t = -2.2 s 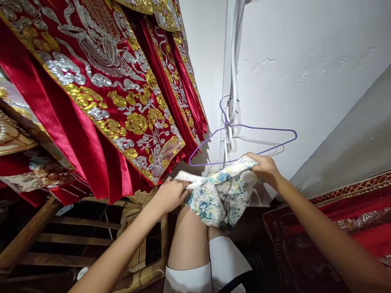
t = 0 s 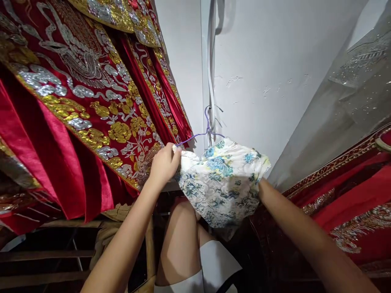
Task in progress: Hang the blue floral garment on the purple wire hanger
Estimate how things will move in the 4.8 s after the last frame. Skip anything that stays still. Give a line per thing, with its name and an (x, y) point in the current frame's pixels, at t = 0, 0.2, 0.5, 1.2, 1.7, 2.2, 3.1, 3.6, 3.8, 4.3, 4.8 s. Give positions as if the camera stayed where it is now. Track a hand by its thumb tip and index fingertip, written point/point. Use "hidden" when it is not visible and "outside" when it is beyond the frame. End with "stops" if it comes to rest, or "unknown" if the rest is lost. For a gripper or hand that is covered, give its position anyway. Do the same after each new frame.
blue floral garment: (221, 181) (215, 179) (217, 178) (197, 206) (178, 243) (202, 167) (208, 181) (206, 180) (210, 178) (214, 176) (214, 175)
purple wire hanger: (209, 137) (206, 134) (208, 134) (154, 166) (182, 185) (217, 133) (215, 145) stops
left hand: (179, 147)/(177, 148) (176, 145)/(179, 139) (176, 154)/(178, 148) (164, 154)/(171, 164) (208, 165)/(212, 167) unknown

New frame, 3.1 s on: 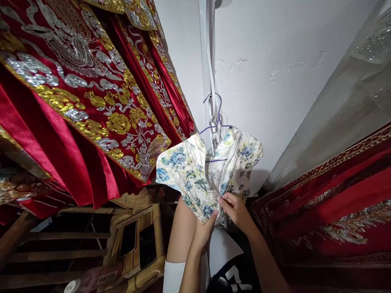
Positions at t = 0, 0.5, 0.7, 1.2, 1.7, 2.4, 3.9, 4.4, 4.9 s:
blue floral garment: (209, 173) (207, 172) (211, 169) (216, 168) (215, 167) (221, 164) (228, 204) (229, 201) (210, 184)
left hand: (215, 210)/(209, 197) (206, 205)/(196, 198) (214, 206)/(208, 198) (217, 204)/(218, 207) (220, 205)/(221, 208) (220, 180)/(222, 177) (246, 194)/(252, 198) (216, 190)/(208, 203) (191, 193)/(189, 201)
right hand: (218, 198)/(223, 208) (220, 200)/(227, 214) (219, 201)/(224, 213) (218, 201)/(219, 211) (224, 189)/(223, 200) (228, 145)/(224, 154) (243, 180)/(233, 193) (227, 183)/(235, 186) (227, 148)/(226, 152)

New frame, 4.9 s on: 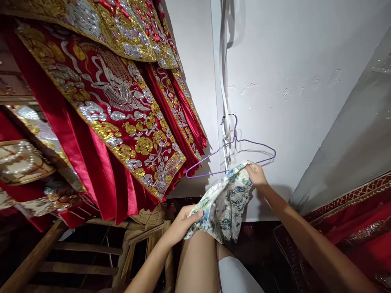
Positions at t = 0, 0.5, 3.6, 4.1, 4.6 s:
blue floral garment: (225, 203) (237, 204) (211, 192) (227, 193) (214, 190)
purple wire hanger: (233, 155) (251, 154) hidden hidden (227, 148)
left hand: (206, 212)/(204, 221) (188, 188)/(192, 190) unknown
right hand: (242, 164)/(241, 168) (268, 178)/(272, 183) (270, 245)/(260, 222) (245, 228)/(245, 232) (231, 226)/(233, 239)

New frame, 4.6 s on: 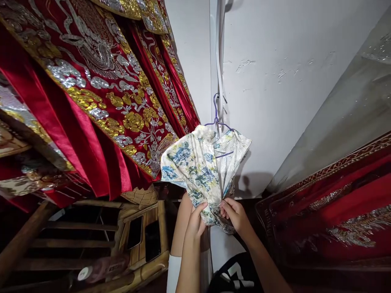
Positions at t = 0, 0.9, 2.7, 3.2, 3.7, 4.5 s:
blue floral garment: (206, 171) (219, 167) (223, 168) (238, 187) (244, 223) (217, 189)
purple wire hanger: (219, 132) (219, 132) (213, 138) (217, 142) stops
left hand: (208, 203)/(207, 191) (229, 215)/(223, 206) (173, 158)/(175, 162) (217, 173)/(214, 176) (260, 204)/(267, 206) (197, 188)/(193, 195)
right hand: (221, 200)/(222, 211) (229, 211)/(235, 223) (222, 196)/(224, 201) (228, 211)/(233, 217) (249, 193)/(236, 199) (226, 152)/(223, 153)

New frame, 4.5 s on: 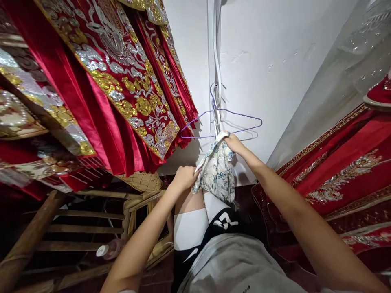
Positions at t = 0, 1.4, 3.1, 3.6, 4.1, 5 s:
blue floral garment: (217, 171) (228, 162) (227, 159) (192, 203) (213, 142) (209, 150)
purple wire hanger: (220, 122) (226, 118) (183, 132) (193, 171) (222, 111) (220, 120)
left hand: (200, 170)/(195, 178) (199, 123)/(199, 130) (193, 135)/(191, 135) (218, 144)/(216, 153) (216, 166)/(209, 159) (217, 185)/(214, 177)
right hand: (224, 138)/(221, 138) (250, 127)/(255, 116) (236, 136)/(222, 127) (229, 166)/(221, 144) (242, 130)/(246, 114) (221, 174)/(228, 179)

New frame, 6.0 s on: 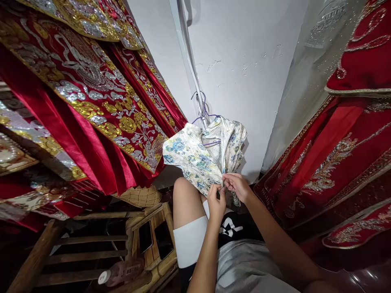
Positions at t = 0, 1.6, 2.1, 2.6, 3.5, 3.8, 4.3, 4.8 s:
blue floral garment: (205, 155) (203, 152) (224, 164) (240, 191) (223, 178) (221, 178) (220, 166) (217, 161)
purple wire hanger: (206, 126) (205, 131) (203, 131) (203, 131) (203, 131) (203, 131) (220, 122) (219, 122)
left hand: (223, 189)/(224, 192) (156, 133)/(163, 140) (201, 159)/(202, 165) (231, 164)/(233, 153) (217, 167)/(216, 157) (213, 163)/(211, 164) (184, 154)/(187, 154) (172, 141)/(179, 137)
right hand: (223, 174)/(224, 181) (217, 157)/(220, 163) (232, 181)/(237, 186) unknown

